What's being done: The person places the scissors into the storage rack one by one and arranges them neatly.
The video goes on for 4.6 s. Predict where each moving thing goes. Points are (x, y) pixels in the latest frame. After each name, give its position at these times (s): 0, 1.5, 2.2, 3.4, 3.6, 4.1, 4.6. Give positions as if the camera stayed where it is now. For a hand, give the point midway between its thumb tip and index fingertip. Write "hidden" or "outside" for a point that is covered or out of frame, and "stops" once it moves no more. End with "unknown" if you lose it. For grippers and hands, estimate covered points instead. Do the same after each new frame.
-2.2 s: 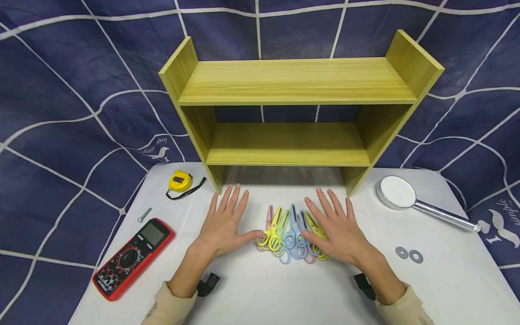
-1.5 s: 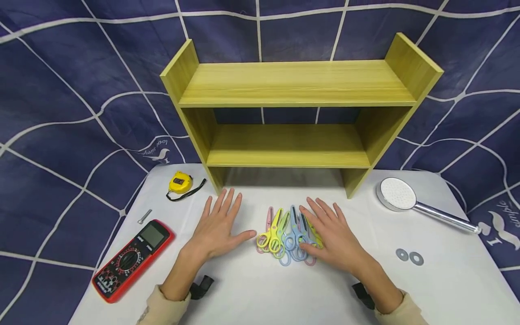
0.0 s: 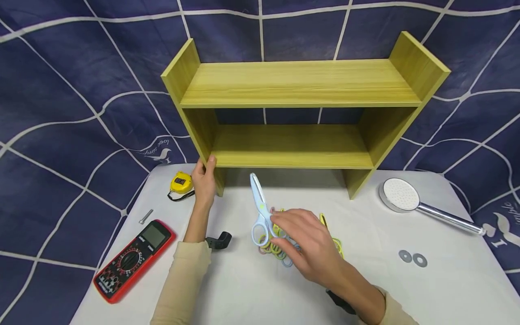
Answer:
light blue scissors: (264, 215) (219, 86) stops
yellow scissors: (273, 236) (273, 236) (273, 236) (274, 231) (274, 230) (277, 217) (287, 167)
right hand: (269, 230) (211, 82) (244, 209) (272, 242) (275, 239) (288, 223) (306, 185)

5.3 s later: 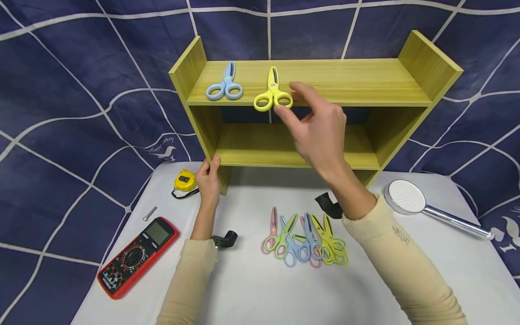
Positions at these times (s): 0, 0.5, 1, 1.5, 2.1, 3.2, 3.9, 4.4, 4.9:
light green scissors: (284, 237) (284, 237) (284, 237) (284, 233) (283, 232) (309, 157) (316, 115) (306, 84) (305, 83)
right hand: (280, 94) (278, 80) (273, 194) (270, 249) (272, 252) (303, 180) (322, 123) (317, 78) (321, 90)

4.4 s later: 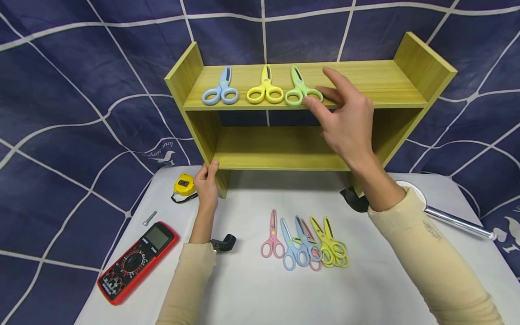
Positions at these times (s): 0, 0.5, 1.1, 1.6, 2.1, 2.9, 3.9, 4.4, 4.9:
light blue scissors: (305, 242) (305, 242) (305, 242) (304, 243) (302, 242) (357, 171) (342, 87) (339, 84) (339, 84)
right hand: (311, 80) (315, 93) (303, 238) (307, 252) (306, 252) (373, 194) (355, 85) (360, 91) (321, 205)

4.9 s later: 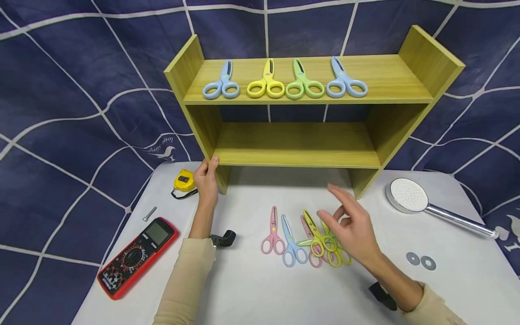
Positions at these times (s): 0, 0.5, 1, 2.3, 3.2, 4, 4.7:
yellow scissors: (317, 234) (315, 235) (315, 235) (399, 127) (386, 79) stops
right hand: (323, 202) (319, 247) (320, 246) (419, 143) (412, 70) (294, 227) (269, 248)

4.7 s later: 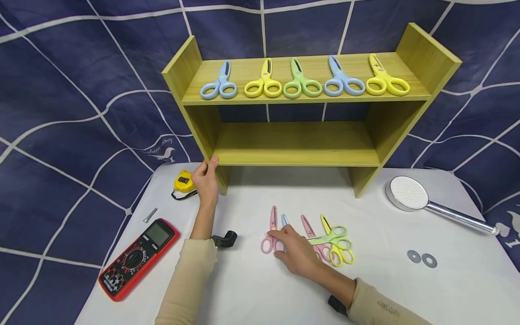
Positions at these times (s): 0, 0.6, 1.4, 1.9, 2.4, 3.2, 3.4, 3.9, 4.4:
pink scissors: (273, 232) (266, 237) (256, 211) (251, 181) (238, 152) (239, 148) stops
light blue scissors: (285, 221) (285, 221) (285, 221) (285, 221) (285, 221) (285, 221) (285, 221) (289, 238) (288, 242)
right hand: (270, 248) (262, 252) (262, 221) (254, 187) (240, 154) (243, 152) (254, 170) (283, 252) (281, 262)

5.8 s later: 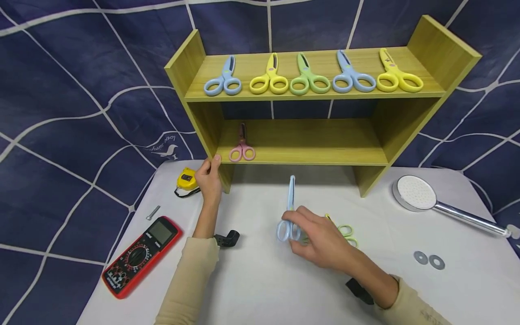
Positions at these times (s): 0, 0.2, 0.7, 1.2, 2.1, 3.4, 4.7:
light blue scissors: (290, 213) (293, 192) (281, 167) (268, 146) stops
light green scissors: (344, 235) (344, 235) (344, 235) (344, 235) (344, 235) (338, 240) (318, 166)
right hand: (285, 234) (286, 212) (280, 175) (269, 150) (316, 208) (347, 254) (326, 173)

